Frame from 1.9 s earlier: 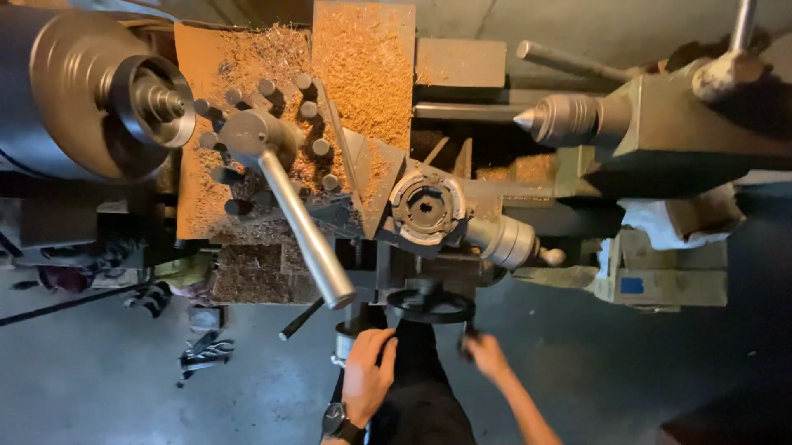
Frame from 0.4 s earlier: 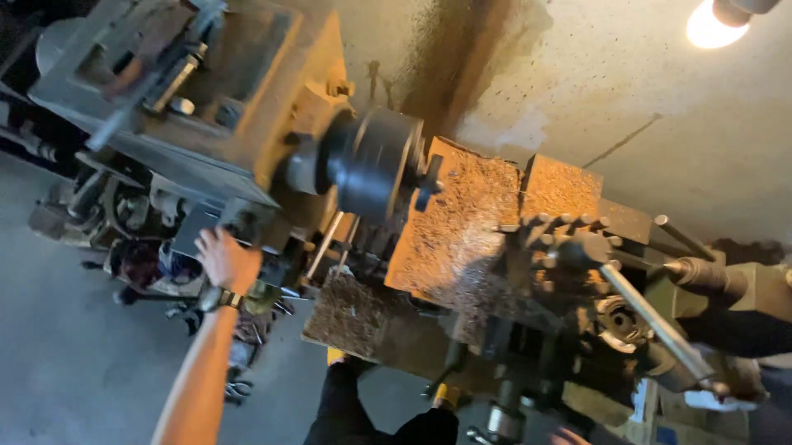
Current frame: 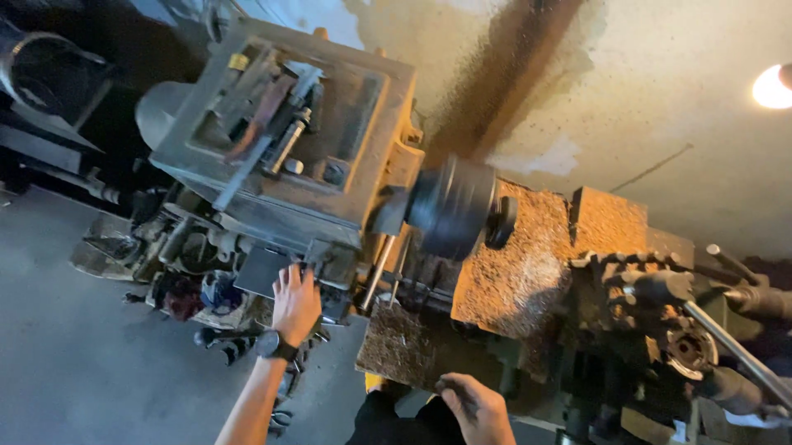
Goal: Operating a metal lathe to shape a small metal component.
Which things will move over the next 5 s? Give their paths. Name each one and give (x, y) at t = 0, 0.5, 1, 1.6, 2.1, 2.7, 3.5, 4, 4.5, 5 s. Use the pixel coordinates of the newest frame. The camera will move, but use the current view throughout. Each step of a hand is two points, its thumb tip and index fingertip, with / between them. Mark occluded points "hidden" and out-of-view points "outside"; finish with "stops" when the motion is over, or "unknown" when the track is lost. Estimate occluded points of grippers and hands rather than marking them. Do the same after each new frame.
reddish-brown sandpaper strip: (260, 119) (258, 69) (410, 250) (513, 358) (500, 361) (500, 357) (515, 365) (530, 353) (523, 343) (515, 331)
small black switch lever: (309, 266) (317, 263) (317, 263) (317, 263) (305, 271) (328, 268) stops
left hand: (316, 289)/(310, 271) (271, 89)/(257, 75) (396, 269)/(411, 266) (359, 287)/(332, 271) (306, 270)/(293, 283) (486, 378)/(484, 388) (498, 358)/(493, 354) (507, 357)/(506, 362) (515, 352)/(517, 350) (508, 343)/(506, 340)
right hand: (447, 394)/(446, 380) (444, 353)/(440, 347) (485, 337)/(481, 326) (525, 334)/(520, 334) (521, 330)/(513, 327) (516, 329)/(506, 327) (510, 374)/(508, 368) (529, 362)/(535, 356) (517, 351)/(519, 338) (509, 339)/(505, 332)

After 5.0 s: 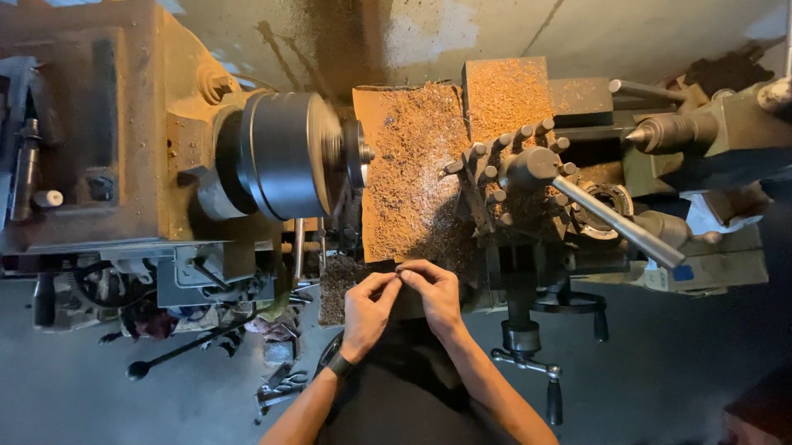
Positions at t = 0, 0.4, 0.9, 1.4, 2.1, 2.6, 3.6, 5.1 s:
reddish-brown sandpaper strip: (397, 272) (384, 247) (368, 202) (365, 203) (380, 231) (326, 300) hidden hidden
round steel lathe chuck: (287, 156) (287, 156) (287, 156) (287, 156) (287, 156) (287, 156) (287, 156) (304, 152)
left hand: (400, 284)/(401, 279) (383, 251)/(389, 248) (373, 231)/(381, 225) (371, 233)/(378, 223) (371, 246)/(376, 248) (229, 281)/(201, 267) outside (312, 123)/(301, 103)
right hand: (406, 275)/(402, 269) (391, 241)/(388, 233) (370, 190)/(372, 179) (365, 193)/(362, 181) (382, 209)/(382, 201) (331, 301)/(327, 294) (303, 279)/(304, 253) (511, 310)/(507, 299)

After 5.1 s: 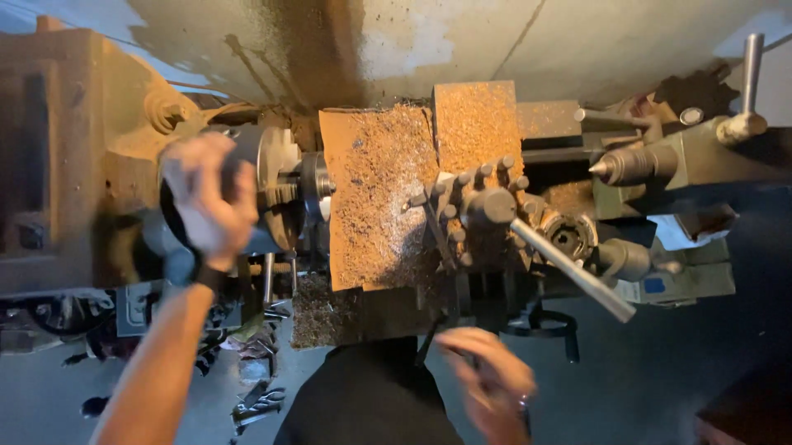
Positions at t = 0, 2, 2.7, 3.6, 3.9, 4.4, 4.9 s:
steel open-end wrench: hidden hidden hidden hidden (329, 297) (312, 295) (356, 287)
round steel lathe chuck: (245, 192) (227, 199) stops
left hand: (246, 169)/(231, 149) outside (391, 75)/(383, 50) (339, 288)/(336, 284) (329, 266)/(320, 272) (300, 328)/(303, 328) (261, 273)/(271, 259)
right hand: (453, 352)/(449, 340) (547, 312)/(560, 297) (601, 248)/(610, 243) (313, 382)/(316, 365) (330, 381)/(335, 366) (316, 357)/(326, 348) (351, 293)/(346, 292)

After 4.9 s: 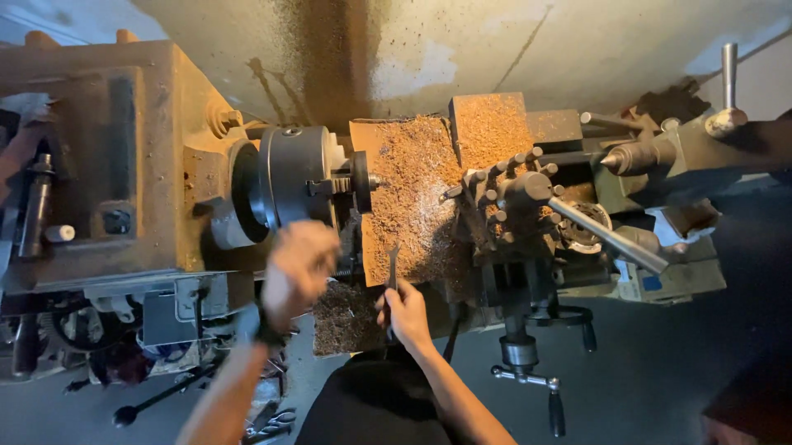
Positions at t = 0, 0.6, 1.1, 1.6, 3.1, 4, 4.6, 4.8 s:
steel open-end wrench: (392, 284) (387, 217) (390, 216) (389, 220) hidden hidden hidden hidden
round steel lathe chuck: (297, 180) (304, 184) (306, 184) (303, 187) (309, 191) stops
left hand: (323, 257)/(335, 242) (335, 152)/(312, 139) (334, 160)/(314, 145) (333, 163)/(312, 151) stops
right hand: (389, 289)/(382, 290) (384, 232)/(388, 217) (388, 227)/(385, 214) (384, 236)/(382, 228) (389, 177)/(382, 184) (388, 188)/(385, 175) (386, 185)/(382, 183) (392, 180)/(387, 182)

